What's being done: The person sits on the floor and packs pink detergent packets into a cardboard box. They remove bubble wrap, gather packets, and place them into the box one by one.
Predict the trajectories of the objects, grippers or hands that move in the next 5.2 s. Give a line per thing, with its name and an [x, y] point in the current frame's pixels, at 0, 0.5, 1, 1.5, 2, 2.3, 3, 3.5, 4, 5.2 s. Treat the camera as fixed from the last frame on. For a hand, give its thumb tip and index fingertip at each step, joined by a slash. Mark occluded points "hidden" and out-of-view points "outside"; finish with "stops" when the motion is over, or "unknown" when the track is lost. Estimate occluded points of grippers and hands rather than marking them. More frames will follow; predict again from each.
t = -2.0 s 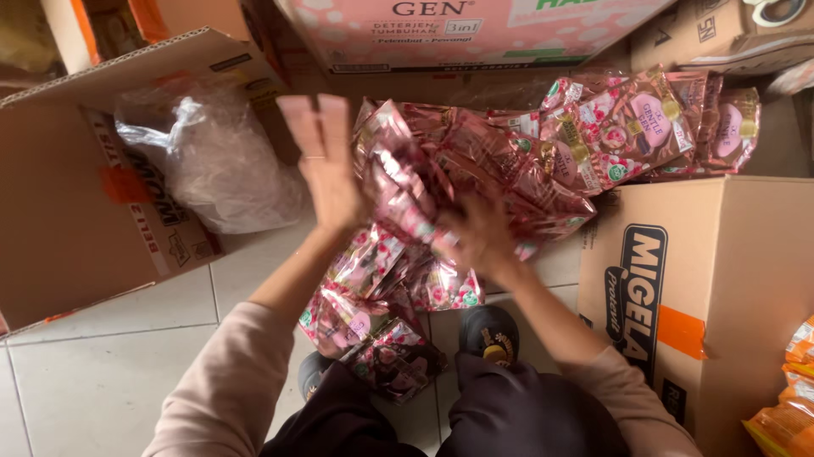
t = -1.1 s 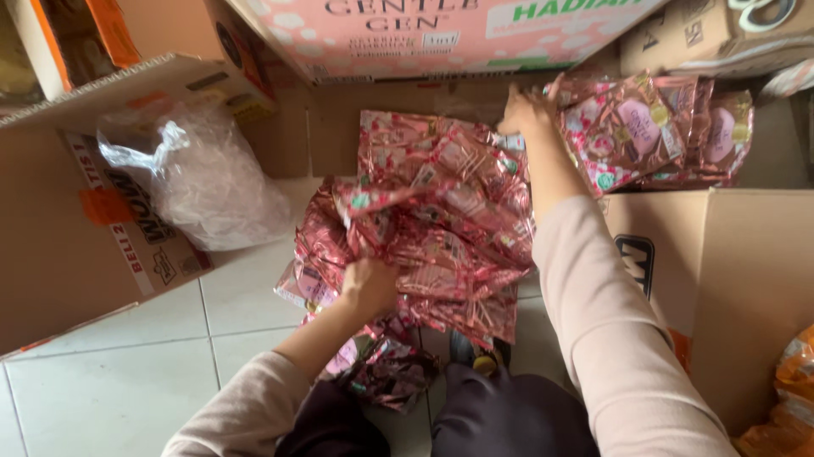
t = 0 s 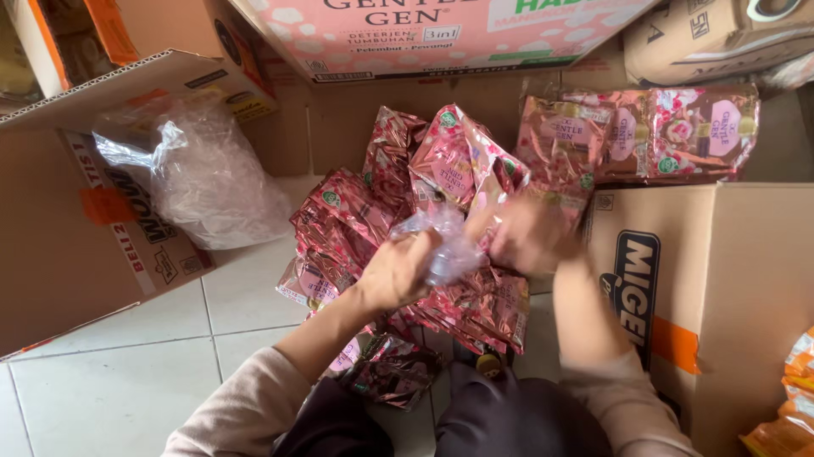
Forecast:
clear plastic wrapper: [439, 241] [344, 262] [302, 281] [379, 243] [365, 214] [385, 223] [247, 227] [318, 249] [313, 234] [273, 224]
strip of pink detergent packets: [649, 133] [652, 112] [659, 118] [591, 160] stops
left hand: [428, 274]/[434, 245] [324, 267]/[322, 255] [282, 264]/[282, 233] [363, 301]/[324, 221] [322, 231]/[318, 228] [340, 243]/[335, 244] [143, 249]/[133, 238] [202, 213]/[240, 194] [229, 212]/[264, 177] [167, 270]/[172, 237]
right hand: [499, 216]/[488, 217] [546, 79]/[566, 56] [597, 96]/[595, 107] [431, 210]/[430, 219] [419, 253]/[412, 250] [382, 227]/[368, 214] [428, 232]/[421, 156] [343, 278]/[298, 156] [336, 251]/[281, 151] [412, 261]/[401, 240]

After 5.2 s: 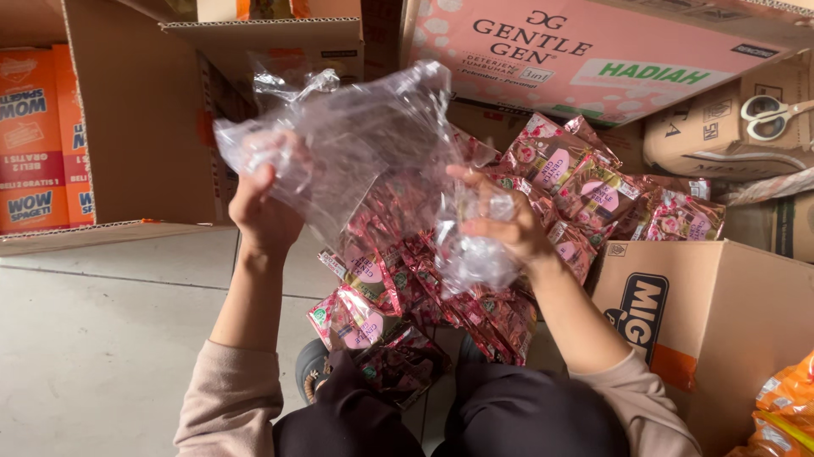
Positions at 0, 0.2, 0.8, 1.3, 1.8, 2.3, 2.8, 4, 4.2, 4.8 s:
clear plastic wrapper: [369, 165] [396, 179] [443, 228] [392, 244] [344, 231] [518, 167] [342, 209] [335, 178] [342, 203] [402, 191]
left hand: [269, 174]/[279, 150] [319, 225]/[331, 200] [419, 270]/[408, 216] [373, 226]/[360, 226] [294, 166]/[285, 178] [301, 205]/[328, 201] [278, 233]/[300, 201] [337, 220]/[328, 194] [336, 214]/[317, 173] [378, 214]/[383, 186]
right hand: [467, 231]/[463, 212] [473, 204]/[478, 205] [434, 252]/[439, 251] [407, 276]/[395, 276] [405, 250]/[402, 261] [581, 154]/[552, 147] [352, 253]/[361, 210] [339, 221]/[330, 224] [342, 218]/[335, 224] [417, 181]/[409, 193]

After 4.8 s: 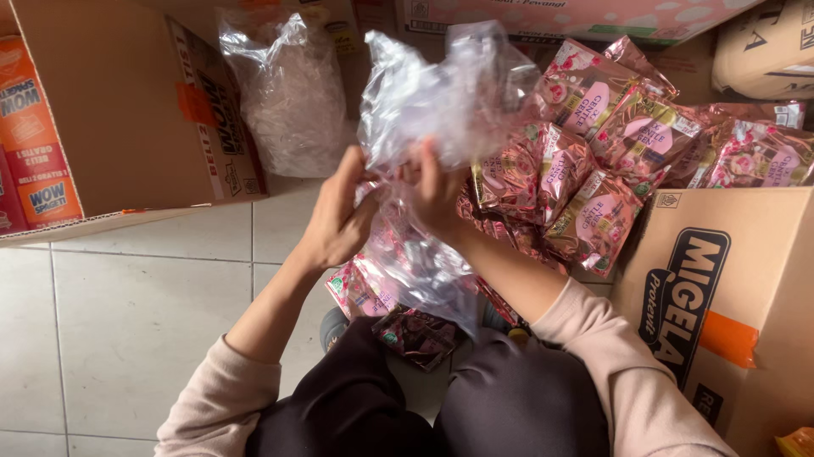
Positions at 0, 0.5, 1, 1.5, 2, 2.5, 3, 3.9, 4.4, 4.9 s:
clear plastic wrapper: [426, 152] [378, 254] [342, 247] [331, 200] [250, 253] stops
short strip of pink detergent packets: [524, 171] [524, 171] [524, 171] [524, 171] [506, 173] [443, 192] hidden hidden hidden hidden
left hand: [383, 193]/[386, 162] [374, 236]/[341, 234] [414, 255]/[386, 264] [300, 179]/[291, 189] [397, 174]/[384, 135] [464, 183]/[468, 170] [352, 126]/[370, 121] outside/[231, 73] outside/[287, 19] outside
right hand: [429, 149]/[423, 162] [400, 231]/[405, 231] [361, 266]/[355, 259] [499, 134]/[514, 124] [481, 139]/[509, 137] [436, 129]/[458, 127] [488, 189]/[529, 47] [545, 55]/[609, 22] [650, 78]/[614, 23] [716, 96]/[651, 3]

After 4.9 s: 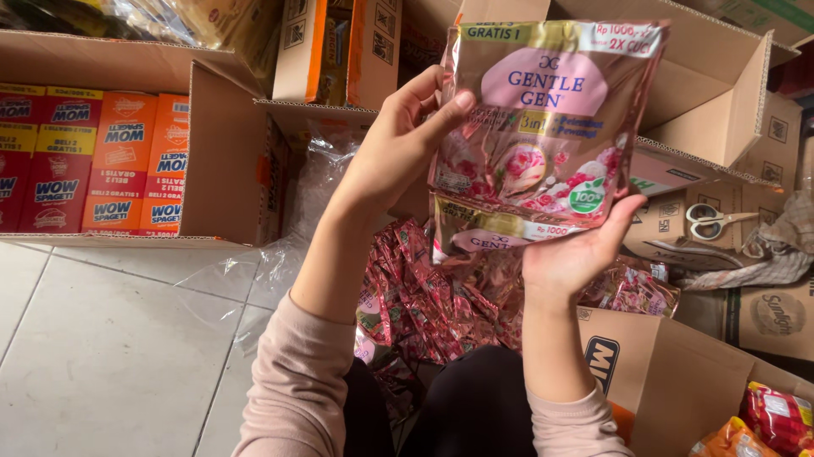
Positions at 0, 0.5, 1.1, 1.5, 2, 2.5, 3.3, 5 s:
short strip of pink detergent packets: [541, 133] [541, 132] [519, 173] [499, 178] [481, 238] [451, 208] [414, 157] [557, 140]
left hand: [468, 101]/[479, 80] [471, 98]/[486, 90] [398, 182]/[423, 136] [428, 158]/[457, 173] [409, 253]/[435, 235] [404, 225]/[405, 206] [284, 126]/[326, 113] [521, 35]/[523, 39]
right hand: [645, 200]/[616, 156] [598, 183]/[592, 148] [619, 161]/[556, 169] [539, 211]/[536, 189] [468, 205]/[450, 210] [463, 221]/[455, 186] [442, 237]/[447, 236] [554, 146]/[552, 133]

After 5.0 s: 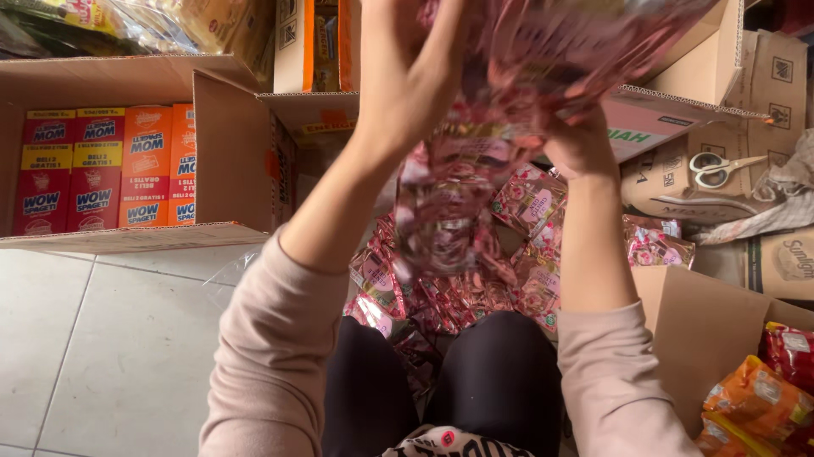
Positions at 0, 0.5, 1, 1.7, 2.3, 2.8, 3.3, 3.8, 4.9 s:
short strip of pink detergent packets: [509, 95] [484, 65] [404, 85] [417, 89] [429, 109] [418, 151] [414, 165] [468, 256] [475, 281]
bunch of pink detergent packet strips: [452, 286] [452, 286] [452, 286] [452, 286] [452, 286] [452, 286] [452, 286] [452, 286] [473, 200]
right hand: [546, 111]/[544, 98] [455, 144]/[464, 144] [461, 162]/[475, 149] outside/[509, 13] outside [461, 77]/[466, 38] [481, 179]/[491, 162] [482, 264]/[485, 257] [502, 273]/[496, 262]

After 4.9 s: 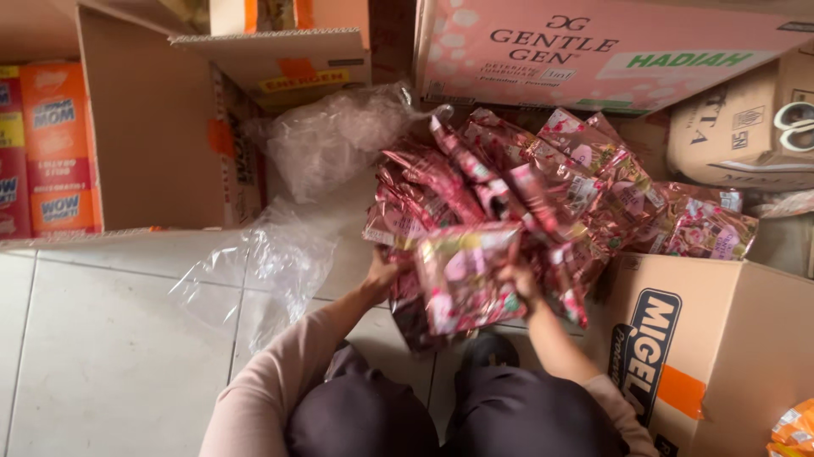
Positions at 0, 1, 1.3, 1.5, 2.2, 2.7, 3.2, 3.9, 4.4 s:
short strip of pink detergent packets: [468, 277] [565, 144] [577, 141] [579, 141] outside outside outside outside outside
bunch of pink detergent packet strips: [458, 197] [479, 138] [473, 133] [467, 130] [538, 82] stops
pink Gentle Gen cardboard box: [598, 51] [598, 51] [598, 51] [598, 51] [598, 51] outside outside outside outside
left hand: [413, 260]/[393, 239] [471, 105]/[452, 125] [482, 111]/[462, 118] [483, 116]/[468, 114] outside outside outside outside outside
right hand: [499, 269]/[494, 256] [600, 153]/[575, 151] [591, 154]/[581, 159] [588, 155]/[590, 156] outside outside outside outside outside

